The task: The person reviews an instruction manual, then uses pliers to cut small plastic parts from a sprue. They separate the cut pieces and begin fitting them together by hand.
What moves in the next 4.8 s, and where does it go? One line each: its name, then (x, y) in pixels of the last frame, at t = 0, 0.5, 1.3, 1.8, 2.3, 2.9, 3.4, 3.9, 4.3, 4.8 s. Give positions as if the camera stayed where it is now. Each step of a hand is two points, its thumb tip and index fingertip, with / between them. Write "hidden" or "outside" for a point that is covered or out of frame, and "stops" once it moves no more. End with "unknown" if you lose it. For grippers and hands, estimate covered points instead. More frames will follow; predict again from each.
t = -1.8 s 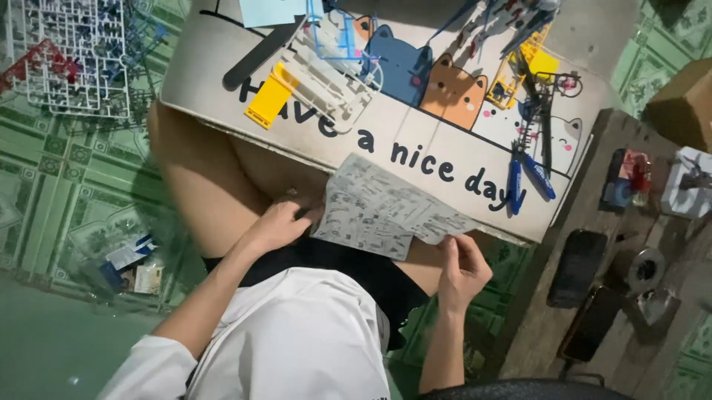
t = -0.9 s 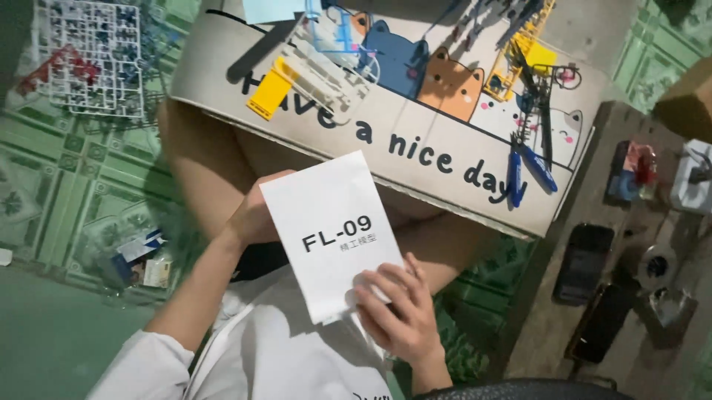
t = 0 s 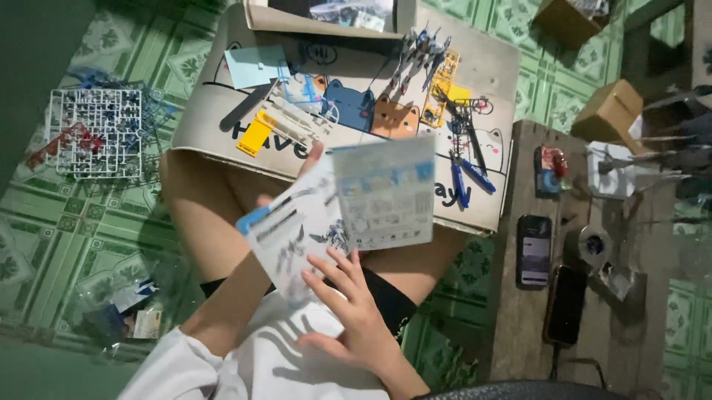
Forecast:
folded instruction manual: (343, 211) (322, 235) (331, 206) (345, 221) (342, 218) (325, 237) (323, 204) (319, 217) (336, 228) (351, 220)
left hand: (266, 198)/(331, 148) (283, 176)/(339, 179) (196, 205)/(251, 194) (192, 175)/(244, 156) (266, 212)/(283, 170) (269, 211)/(264, 144) (323, 223)/(318, 173) (318, 228)/(316, 179) (302, 229)/(297, 175) (220, 204)/(227, 157)
right hand: (294, 339)/(300, 274) (343, 239)/(357, 205) (400, 260)/(377, 235) (417, 263)/(415, 253) (431, 260)/(412, 241) (428, 274)/(373, 238) (386, 257)/(362, 222) (374, 243)/(362, 237) (388, 247)/(391, 247) (468, 267)/(468, 260)

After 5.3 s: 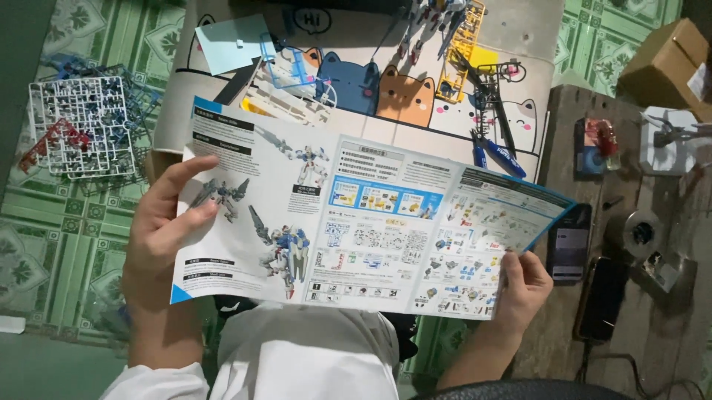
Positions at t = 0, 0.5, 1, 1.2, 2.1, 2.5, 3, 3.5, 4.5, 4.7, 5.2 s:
folded instruction manual: (367, 217) (365, 223) (366, 218) (361, 217) (372, 210) (386, 213) (346, 167) (201, 125) (232, 123) stops
small white plastic sprue: (289, 98) (289, 98) (289, 98) (289, 98) (289, 98) (289, 98) (289, 98) (303, 105) (386, 167) (386, 167) (390, 172)
blue-handled cutting pliers: (492, 156) (492, 156) (492, 156) (492, 156) (492, 156) (492, 156) (492, 156) (492, 156) (492, 156) (492, 156) (508, 196)
translucent blue sprue: (288, 64) (288, 64) (288, 64) (288, 64) (288, 64) (288, 64) (288, 64) (303, 71) (315, 81) stops
left hand: (210, 214)/(215, 164) (201, 224)/(206, 174) (204, 208)/(207, 161) (204, 200)/(208, 151) (260, 202)/(268, 141) (357, 224)/(331, 155) (289, 191)/(300, 176) (153, 143)/(160, 131) (211, 139)/(194, 109) (311, 171)/(310, 138) (382, 200)/(387, 131)
right hand: (512, 258)/(512, 250) (518, 264)/(522, 258) (518, 262)/(520, 255) (517, 258)/(514, 250) (497, 239)/(498, 228) (407, 230)/(435, 190) (392, 196)/(385, 179) (343, 109)/(361, 120) (462, 197)/(489, 179) (468, 204)/(496, 186) (467, 216)/(499, 190)

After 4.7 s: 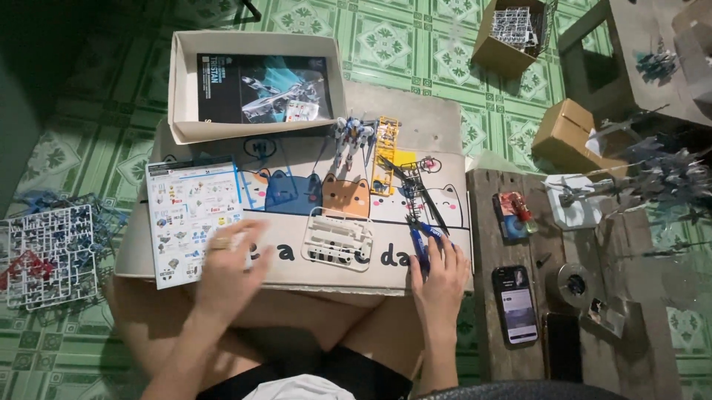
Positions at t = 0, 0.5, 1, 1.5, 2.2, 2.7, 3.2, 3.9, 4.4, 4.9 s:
small white plastic sprue: (337, 239) (341, 242) (329, 236) (334, 242) (340, 247) (352, 240) (348, 244) (342, 241) (339, 238) (335, 227)
blue-handled cutting pliers: (423, 238) (428, 248) (399, 244) (367, 237) (377, 236) (386, 239) (392, 235) (408, 225) (408, 228) (398, 233)
left hand: (268, 252)/(264, 224) (339, 268)/(332, 209) (339, 265)/(310, 210) (344, 272)/(319, 219) (318, 233)/(307, 202) (306, 206)/(306, 188) (325, 245)/(330, 238) (322, 242)/(326, 235) (318, 239)/(324, 233) (321, 236)/(320, 224)
right hand: (412, 260)/(432, 240) (414, 270)/(434, 244) (411, 259)/(410, 240) (405, 258)/(384, 221) (384, 248)/(383, 225) (392, 252)/(393, 232) (393, 249)/(392, 231) (400, 241)/(392, 224) stops

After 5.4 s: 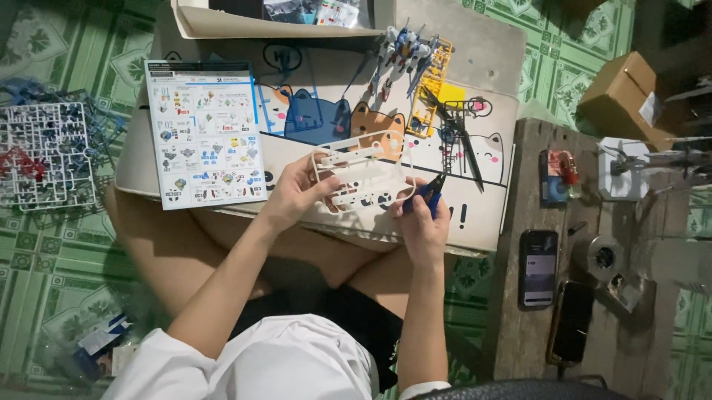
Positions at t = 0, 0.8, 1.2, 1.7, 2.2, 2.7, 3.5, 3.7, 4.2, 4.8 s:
small white plastic sprue: (362, 178) (368, 228) (354, 247) (345, 233) (351, 238) (351, 253) (350, 271) (351, 273) (350, 273) (352, 253)
blue-handled cutting pliers: (427, 198) (440, 244) (429, 252) (436, 249) (421, 257) (409, 264) (412, 288) (415, 290) (414, 292) (407, 274)
tiny white plastic part: hidden hidden hidden hidden hidden (392, 231) (394, 262) (395, 266) (393, 268) (392, 228)
left hand: (339, 181)/(340, 169) (346, 245)/(344, 228) (345, 260)/(348, 245) (329, 247)/(338, 235) (336, 250)/(345, 236) (326, 258)/(337, 256) (324, 269)/(322, 285) (326, 273)/(326, 287) (328, 272)/(330, 287) (333, 258)/(346, 257)
right hand: (416, 197)/(410, 178) (423, 248)/(420, 229) (419, 260)/(411, 238) (433, 251)/(420, 230) (417, 261)/(406, 239) (408, 272)/(393, 245) (405, 299)/(386, 270) (403, 300)/(388, 274) (403, 298)/(388, 271) (401, 287)/(386, 251)

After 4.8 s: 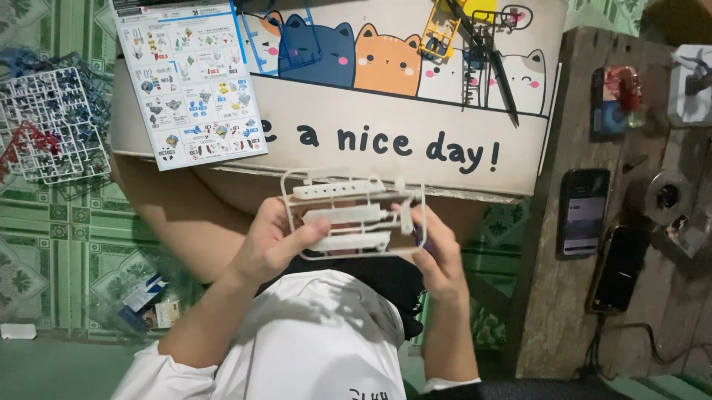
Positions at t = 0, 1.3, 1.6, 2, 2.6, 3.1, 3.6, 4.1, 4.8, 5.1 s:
small white plastic sprue: (354, 214) (391, 245) (394, 253) (394, 261) (394, 262) (393, 257) (388, 245) (373, 232) (335, 182) (321, 169)
blue-handled cutting pliers: (421, 236) (414, 220) (418, 230) (420, 238) (420, 237) (414, 231) (406, 221) (396, 207) (376, 173) (395, 187)
tiny white plastic part: (400, 184) (407, 198) (409, 208) (409, 219) (407, 219) (407, 215) (400, 201) hidden hidden hidden
left hand: (330, 222)/(346, 220) (379, 280)/(390, 245) (377, 290)/(389, 258) (379, 298)/(389, 260) (380, 300)/(388, 258) (380, 295)/(388, 253) (379, 280)/(393, 248) (366, 262)/(378, 229) (343, 200)/(341, 179) (325, 204)/(321, 174)
right hand: (413, 251)/(396, 210) (395, 225)/(394, 212) (394, 221)/(391, 220) (393, 220)/(389, 223) (390, 231)/(381, 225) (388, 219)/(377, 216) (383, 210)/(374, 213) (364, 177)/(362, 188) (354, 173)/(357, 188) (383, 167)/(375, 174)

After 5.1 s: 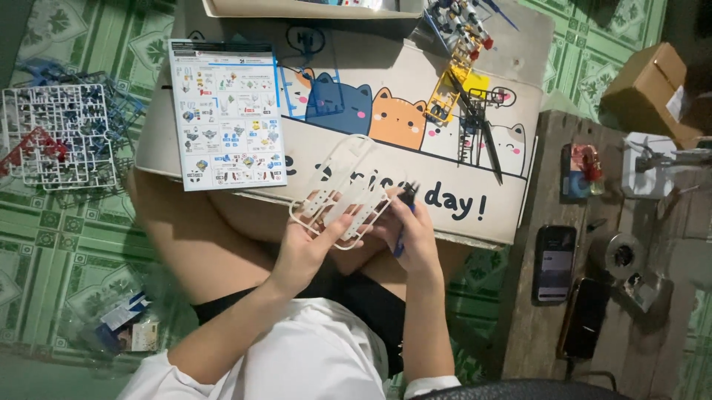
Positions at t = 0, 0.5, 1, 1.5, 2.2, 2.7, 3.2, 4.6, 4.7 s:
small white plastic sprue: (346, 191) (355, 212) (329, 221) (354, 229) (375, 246) (376, 251) (377, 250) (374, 226) (373, 227)
blue-handled cutting pliers: (405, 213) (415, 261) (374, 265) (384, 267) (401, 268) (403, 274) (410, 264) (398, 278) (398, 278)
left hand: (347, 222)/(344, 195) (354, 242)/(356, 212) (326, 249)/(326, 218) (358, 258)/(352, 229) (370, 277)/(371, 250) (369, 284)/(375, 256) (369, 282)/(374, 256) (376, 252)/(378, 242) (374, 251)/(375, 241)
right hand: (396, 195)/(388, 201) (417, 245)/(400, 238) (372, 263)/(360, 258) (369, 259)/(374, 239) (385, 256)/(402, 231) (379, 258)/(400, 235) (404, 243)/(414, 219) (377, 262)/(387, 243) (379, 263)/(387, 243)

